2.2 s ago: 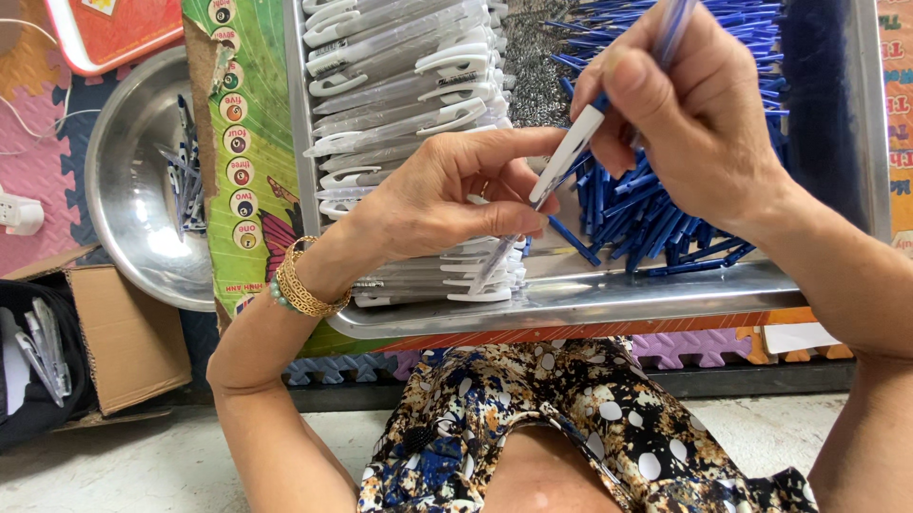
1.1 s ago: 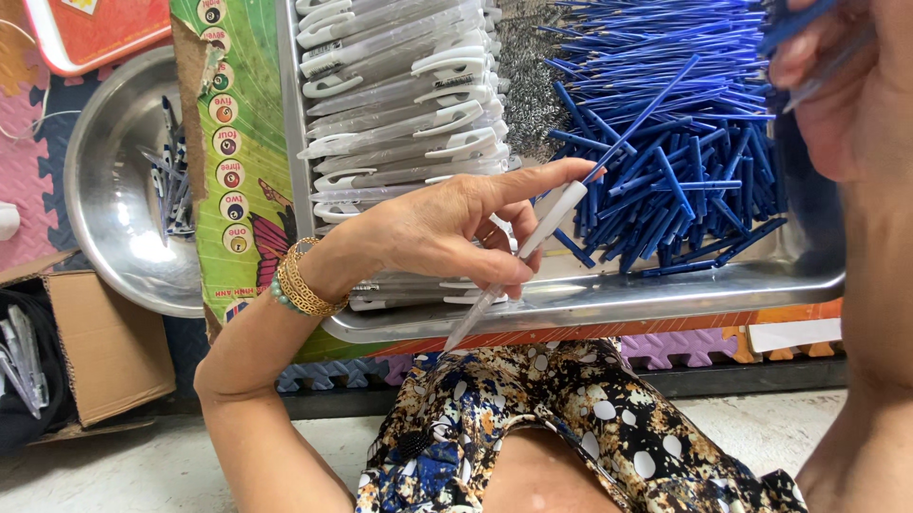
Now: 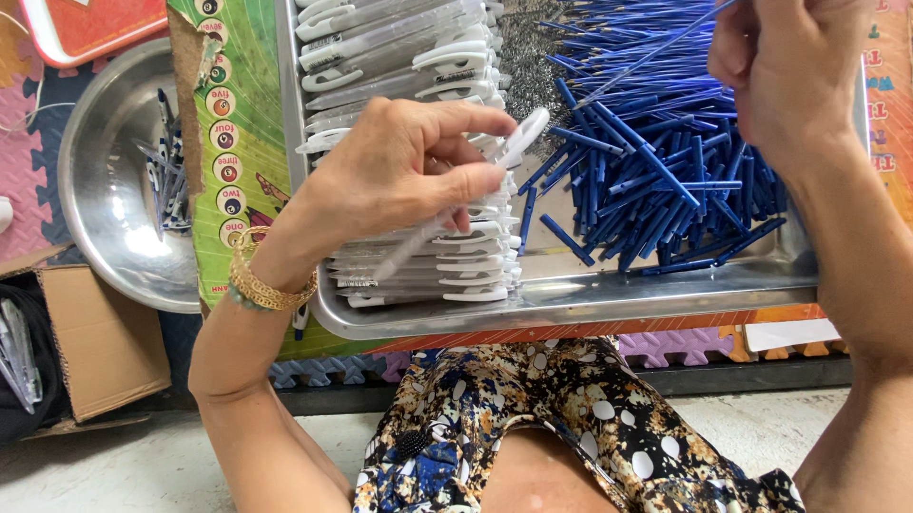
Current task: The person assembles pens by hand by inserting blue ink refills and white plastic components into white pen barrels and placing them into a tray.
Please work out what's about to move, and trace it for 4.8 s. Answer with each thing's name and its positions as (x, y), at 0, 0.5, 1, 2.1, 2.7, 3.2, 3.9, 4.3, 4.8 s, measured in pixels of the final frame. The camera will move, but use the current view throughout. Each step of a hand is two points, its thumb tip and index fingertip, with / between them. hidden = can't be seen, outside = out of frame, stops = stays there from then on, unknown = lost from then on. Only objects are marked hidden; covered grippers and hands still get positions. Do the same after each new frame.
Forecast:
assembled blue and white pen: (761, 36) (754, 36) (772, 31) hidden (796, 25) (801, 28) (772, 68) (704, 78) (727, 55)
clear pen barrel with white clip: (459, 200) (442, 185) (439, 208) hidden (414, 214) (414, 214) (414, 214) hidden hidden
thin blue ink refill: (653, 54) (631, 68) (626, 84) hidden hidden hidden hidden hidden hidden
clear pen barrel with white clip: (301, 311) (301, 311) (301, 311) (301, 311) (301, 311) (302, 293) (277, 177) (505, 104) (584, 186)
blue plastic pen plunger: (298, 333) (298, 333) (298, 333) (298, 333) (298, 333) (300, 333) (410, 295) (565, 242) (567, 157)
left hand: (498, 182)/(518, 137) (450, 191)/(443, 171) (445, 202)/(441, 172) (508, 88)/(509, 111) (249, 169)/(249, 139) (302, 257)/(293, 218) (308, 208)/(276, 130) (498, 162)/(498, 107) (514, 209)/(538, 180)
right hand: outside/(730, 19) (693, 32)/(670, 46) (706, 38)/(680, 46) outside/(799, 47) (741, 4)/(751, 21) (750, 7)/(755, 43) (819, 21)/(751, 50) (641, 100)/(599, 126) (650, 108)/(630, 122)

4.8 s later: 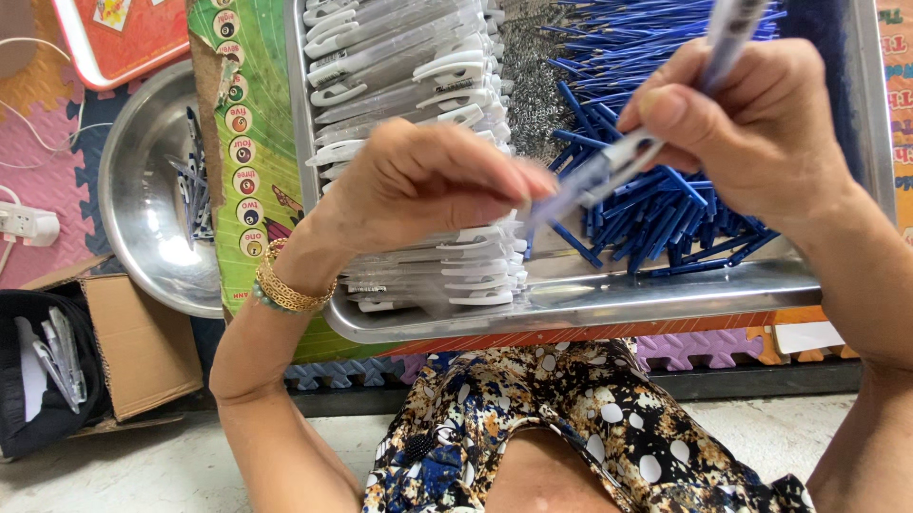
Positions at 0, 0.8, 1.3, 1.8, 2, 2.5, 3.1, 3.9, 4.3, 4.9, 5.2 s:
assembled blue and white pen: (722, 50) (742, 85) (752, 116) (747, 125) (751, 135) (791, 168) (651, 67) (704, 127) (727, 36) (693, 83) (654, 88)
clear pen barrel with white clip: (571, 188) (535, 180) (537, 185) (537, 184) (534, 187) (531, 188) (547, 228) (538, 241) (537, 226) (547, 181) (512, 139)
blue plastic pen plunger: (546, 163) (553, 54) (547, 68) (541, 75) (539, 78) (550, 68) (598, 143) (660, 70) (659, 110) hidden hidden
thin blue ink refill: hidden hidden hidden hidden hidden hidden hidden (522, 265) (521, 257) (552, 178) (567, 154)
left hand: (507, 213)/(528, 184) (538, 192)/(564, 144) (542, 197)/(564, 148) (545, 200)/(558, 155) (548, 202)/(552, 160) (541, 200)/(557, 154) (551, 244)/(587, 174) (545, 252)/(594, 171) (543, 232)/(579, 144) (542, 180)/(571, 150) (556, 124)/(557, 144)
right hand: (645, 107)/(627, 121) (739, 66)/(671, 79) (601, 165)/(651, 125) (587, 165)/(638, 134) (582, 173)/(626, 146) (654, 149)/(655, 138) (596, 110)/(588, 148) outside/(680, 39) (675, 50)/(682, 71) (632, 104)/(591, 136) (610, 105)/(572, 138)

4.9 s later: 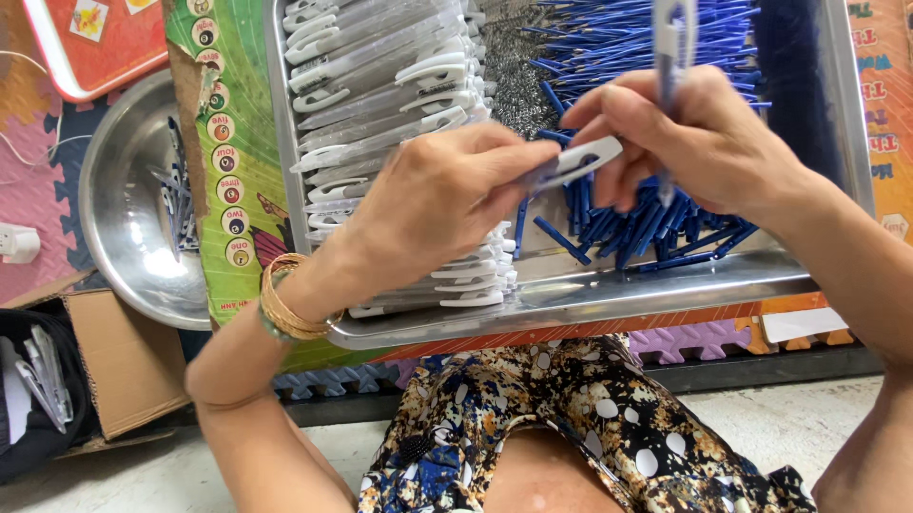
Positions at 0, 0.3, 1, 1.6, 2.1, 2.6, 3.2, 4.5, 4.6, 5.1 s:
assembled blue and white pen: (671, 78) (632, 85) (705, 65) (738, 63) (741, 82) (784, 40) (569, 177) (602, 91) (602, 74) (602, 83)
clear pen barrel with white clip: (531, 180) (493, 137) (465, 137) (419, 143) (508, 157) (418, 215) (448, 214) (403, 204) stops
thin blue ink refill: (536, 177) (550, 152) (577, 102) (580, 104) (587, 133) hidden hidden hidden hidden hidden
left hand: (526, 179)/(554, 148) (538, 122)/(540, 142) (453, 130)/(478, 111) (424, 153)/(438, 120) (525, 169)/(517, 145) (438, 213)/(445, 195) (454, 207)/(470, 190) (338, 195)/(324, 138) (203, 160)/(187, 108) (304, 207)/(319, 154)
right hand: (612, 101)/(574, 134) (591, 102)/(554, 136) (626, 87)/(618, 97) (659, 74)/(652, 86) (654, 97)/(647, 113) (732, 38)/(742, 46) (531, 205)/(521, 165) (566, 106)/(584, 86) (566, 94)/(600, 93) (562, 109)/(574, 105)

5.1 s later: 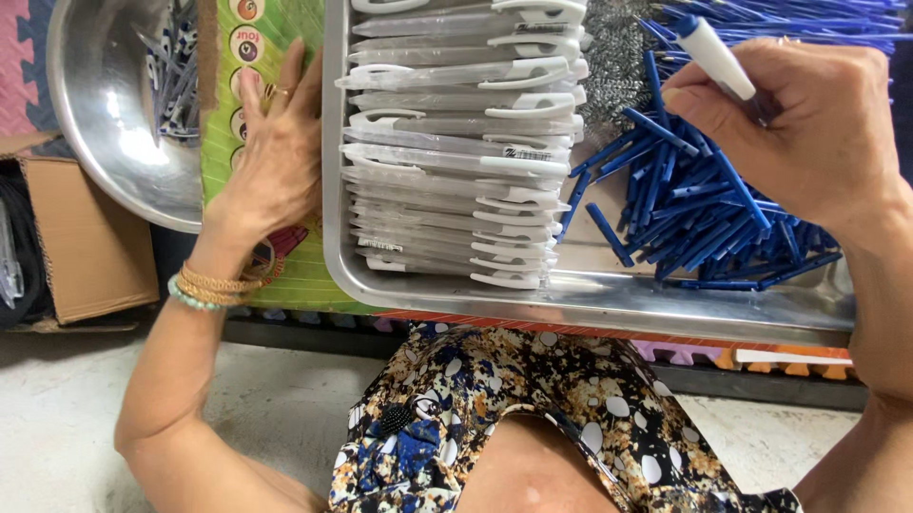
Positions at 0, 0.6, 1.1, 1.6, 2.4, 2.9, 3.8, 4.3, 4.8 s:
assembled blue and white pen: (729, 73) (708, 74) (705, 80) (720, 78) (780, 49) (881, 87) outside (894, 161) outside
clear pen barrel with white clip: hidden hidden (303, 78) (231, 36) (344, 24) (700, 128) (674, 119) (650, 117) (660, 112)
blue plastic pen plunger: hidden hidden (312, 19) hidden hidden (845, 59) outside outside outside
left hand: (330, 130)/(361, 71) (370, 155)/(364, 63) (310, 139)/(315, 87) (258, 106)/(259, 62) (374, 73)/(367, 8) (644, 179)/(693, 135) (683, 139)/(719, 85) (666, 135)/(684, 87) (666, 138)/(718, 84)
right hand: (670, 92)/(682, 90) (663, 95)/(672, 91) (660, 104)/(672, 97) (664, 107)/(667, 104) (715, 76)/(687, 68) (783, 107)/(724, 83) (769, 89)/(838, 70) (713, 114)/(747, 111) outside/(860, 51)

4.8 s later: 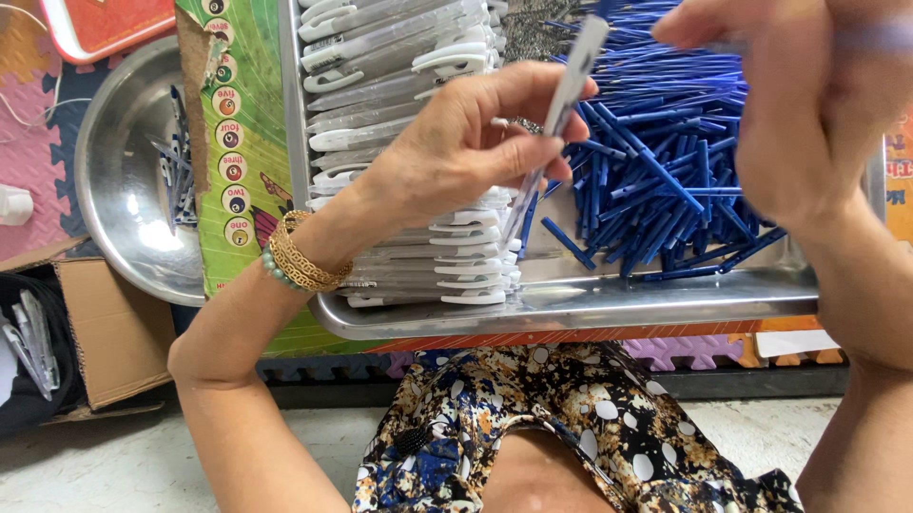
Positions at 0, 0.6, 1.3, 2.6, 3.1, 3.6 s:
assembled blue and white pen: (856, 40) (744, 18) (750, 27) (630, 79) hidden hidden
clear pen barrel with white clip: (553, 128) (568, 202) (538, 246) (514, 241) (446, 125) (408, 45)
blue plastic pen plunger: (605, 9) (656, 78) (648, 115) hidden hidden hidden
thin blue ink refill: hidden hidden (507, 283) (502, 254) (621, 41) hidden
left hand: (562, 148)/(594, 98) (577, 217)/(618, 101) (544, 254)/(607, 149) (538, 241)/(589, 138) (456, 130)/(465, 125) (460, 60)/(473, 85)
right hand: (763, 12)/(700, 53) (688, 25)/(660, 56) (699, 32)/(676, 71) (601, 141)/(589, 139) outside/(725, 38) outside/(727, 60)

